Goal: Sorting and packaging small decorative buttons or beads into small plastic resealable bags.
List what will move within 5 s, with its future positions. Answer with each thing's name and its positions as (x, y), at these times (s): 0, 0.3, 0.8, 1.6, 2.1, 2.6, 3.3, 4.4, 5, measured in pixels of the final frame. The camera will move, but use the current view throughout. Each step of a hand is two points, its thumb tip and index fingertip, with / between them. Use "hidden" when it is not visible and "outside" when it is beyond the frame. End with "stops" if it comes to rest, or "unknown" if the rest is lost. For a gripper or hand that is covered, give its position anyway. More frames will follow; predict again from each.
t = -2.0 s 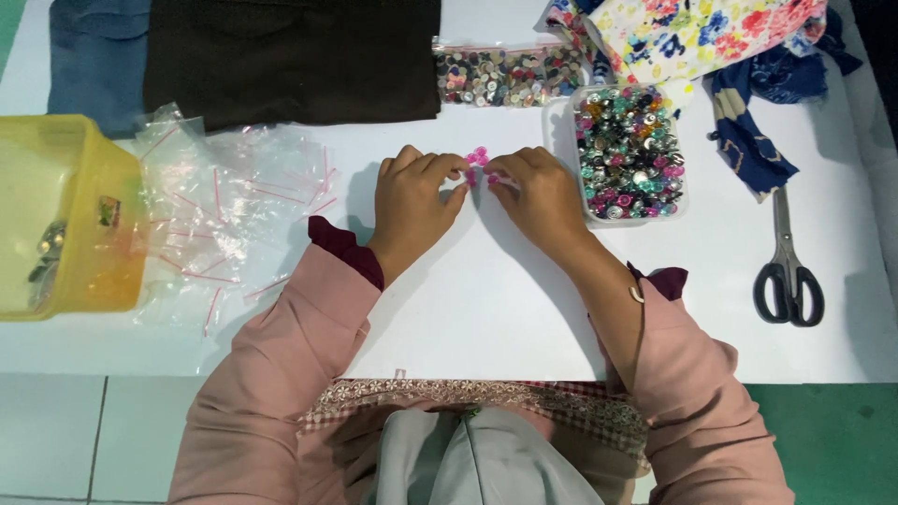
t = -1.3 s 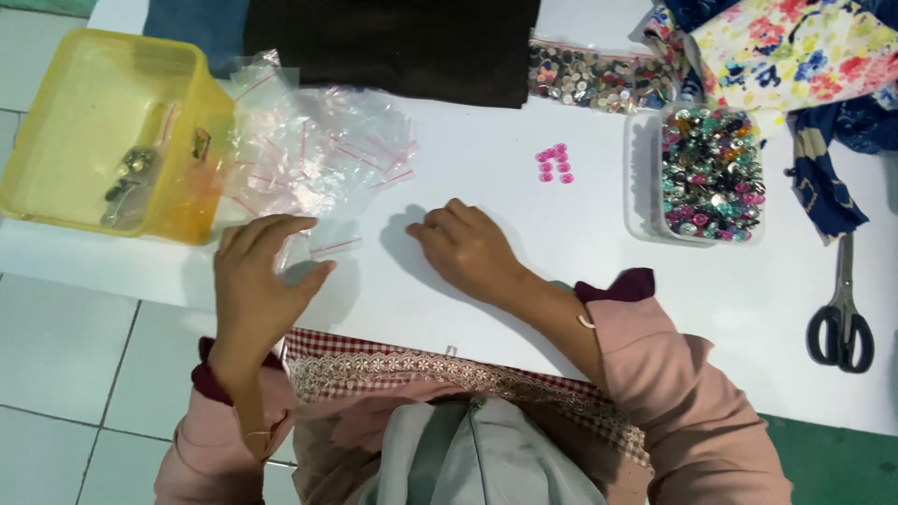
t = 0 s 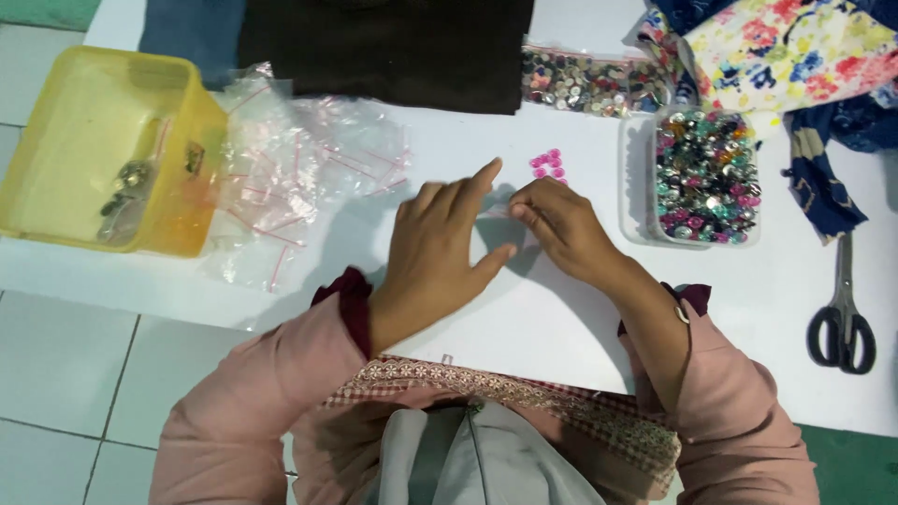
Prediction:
small clear zip bag: (497, 212) (530, 187) (526, 197) (530, 198) (524, 179) (519, 180) stops
left hand: (504, 248)/(496, 162) (526, 190)/(527, 188) (521, 187)/(515, 194) (537, 209)/(544, 174) (540, 196)/(528, 162) (537, 199)/(530, 155) stops
right hand: (517, 206)/(509, 210) (551, 174)/(545, 179) (538, 186)/(540, 183) (540, 197)/(540, 182) (569, 178)/(565, 167) (551, 191)/(549, 176) (549, 171)/(552, 164) (558, 173)/(566, 154) (556, 164)/(565, 153)

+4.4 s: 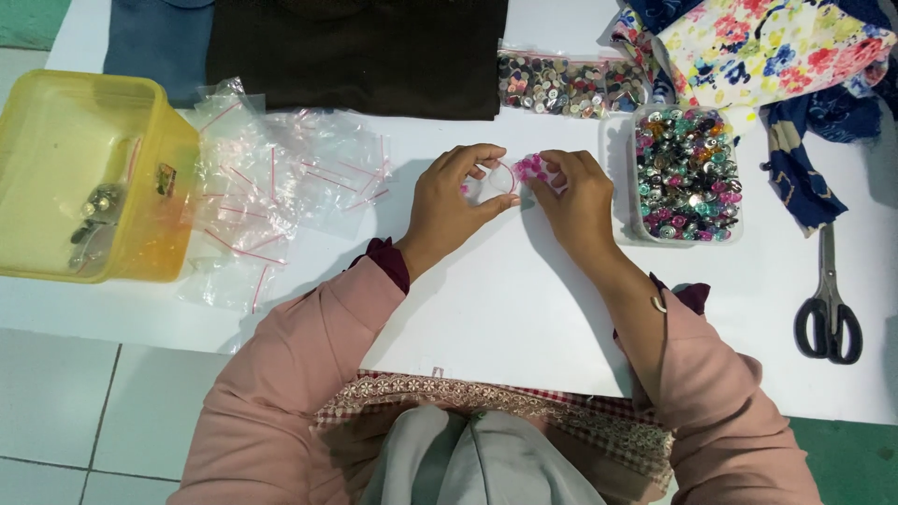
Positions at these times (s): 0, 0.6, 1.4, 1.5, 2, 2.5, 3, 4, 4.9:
bunch of pink buttons: (530, 168) (532, 166) (528, 166) (525, 167) (473, 194) (470, 196) (470, 196) (476, 198) (487, 194)
left hand: (514, 199)/(501, 154) (517, 204)/(505, 159) (512, 201)/(504, 159) (513, 201)/(503, 159) (515, 201)/(503, 159) (516, 200)/(502, 159) (516, 199)/(502, 157) (523, 194)/(503, 146) (536, 202)/(515, 137)
right hand: (539, 178)/(546, 159) (535, 170)/(543, 160) (556, 158)/(538, 145) (549, 165)/(527, 146) (545, 172)/(537, 166) (556, 168)/(548, 159) (544, 171)/(541, 161) (527, 183)/(527, 141) (541, 173)/(528, 172)

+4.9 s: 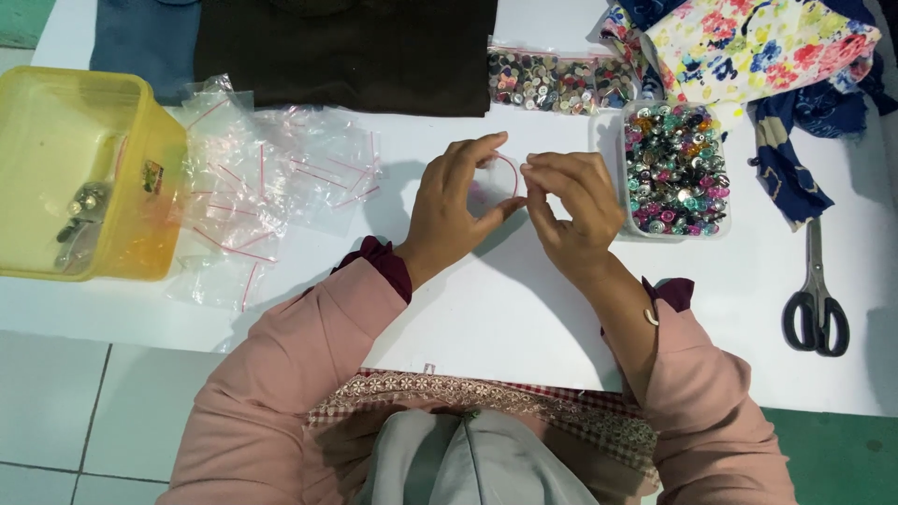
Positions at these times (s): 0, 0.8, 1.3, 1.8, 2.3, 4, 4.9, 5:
small clear zip bag: (492, 182) (493, 183) (507, 190) (397, 208) (58, 194) hidden hidden hidden
bunch of pink buttons: (477, 191) (481, 194) (495, 211) (398, 226) (85, 194) hidden hidden hidden
left hand: (526, 199)/(504, 134) (516, 199)/(511, 141) (498, 179)/(494, 173) (370, 204)/(361, 200) outside (352, 43)/outside (637, 164)/(649, 153) (639, 166)/(650, 157)
right hand: (531, 169)/(517, 168) (507, 185)/(508, 186) (502, 192)/(534, 133) (391, 233)/(391, 218) (79, 157)/(84, 180) (382, 162)/(373, 159) (708, 177)/(699, 159) (696, 177)/(688, 160)

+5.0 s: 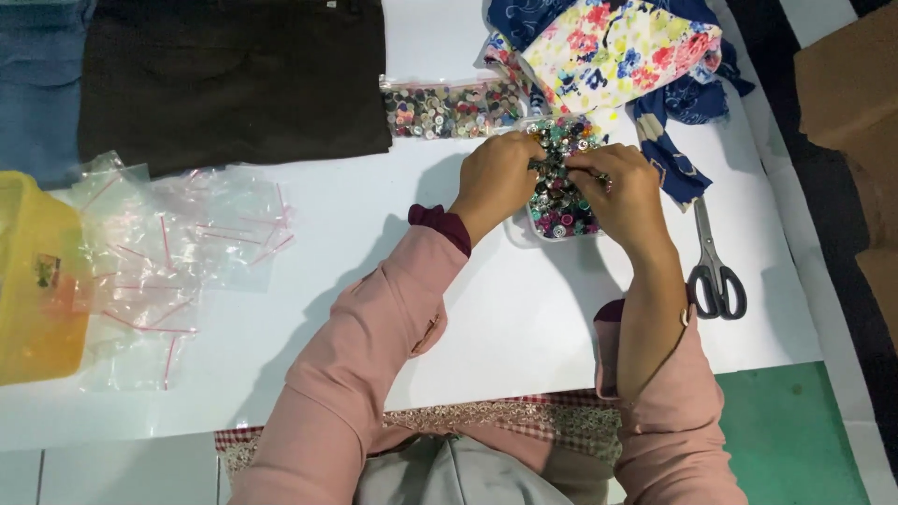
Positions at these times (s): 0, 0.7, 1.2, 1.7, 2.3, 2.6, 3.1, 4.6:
left hand: (528, 171)/(537, 161) (530, 196)/(521, 191) (528, 185)/(534, 181) (534, 171)/(541, 154) (538, 187)/(551, 176) (507, 179)/(521, 153) (413, 183)/(410, 163) (543, 128)/(542, 133)
right hand: (576, 174)/(564, 161) (562, 180)/(558, 165) (569, 163)/(570, 156) (579, 151)/(579, 148) (579, 155)/(576, 140) (541, 170)/(544, 157) (440, 174)/(429, 163) (565, 138)/(558, 121)

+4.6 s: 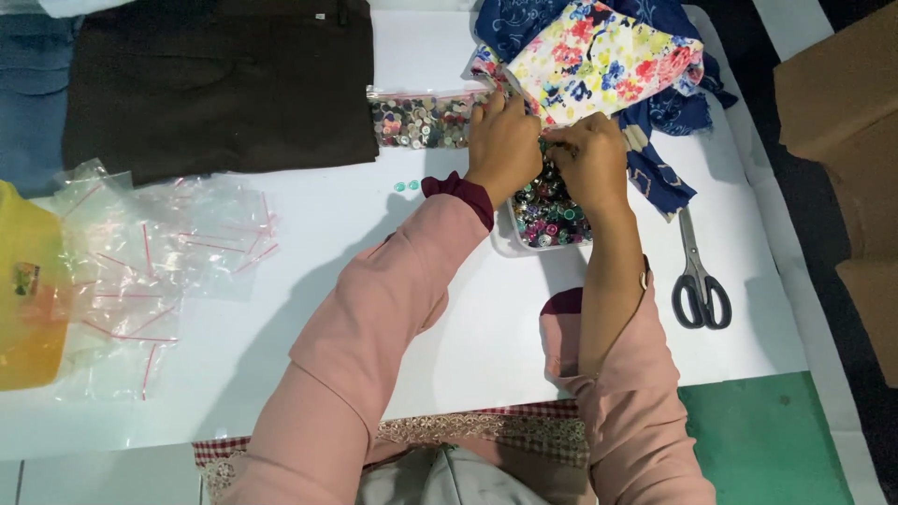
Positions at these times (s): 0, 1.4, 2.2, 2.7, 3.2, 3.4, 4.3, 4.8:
left hand: (532, 136)/(531, 141) (383, 196)/(386, 193) (393, 200)/(393, 186) (417, 199)/(424, 175) (516, 224)/(512, 225) (518, 225)/(512, 239) (516, 216)/(516, 238) (534, 202)/(523, 217)
right hand: (554, 146)/(547, 129) (432, 192)/(425, 192) (427, 193)/(416, 180) (481, 172)/(469, 150) (571, 218)/(570, 207) (575, 216)/(570, 208) (576, 212)/(568, 210) (582, 206)/(575, 206)

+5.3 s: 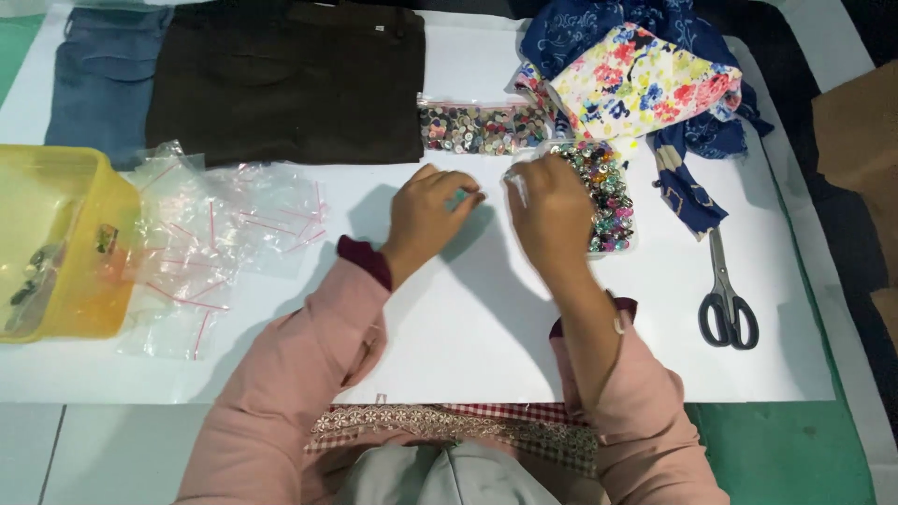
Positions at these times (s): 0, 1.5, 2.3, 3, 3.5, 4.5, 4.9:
left hand: (478, 197)/(474, 187) (501, 206)/(501, 198) (553, 166)/(563, 159) (578, 162)/(570, 161) (574, 148)/(570, 148) (431, 214)/(431, 215) (425, 210)/(425, 212)
right hand: (514, 182)/(517, 173) (643, 182)/(642, 169) (602, 178)/(605, 180) (605, 181)/(607, 180) (619, 170)/(614, 170) (463, 222)/(459, 219) (462, 215)/(458, 210)

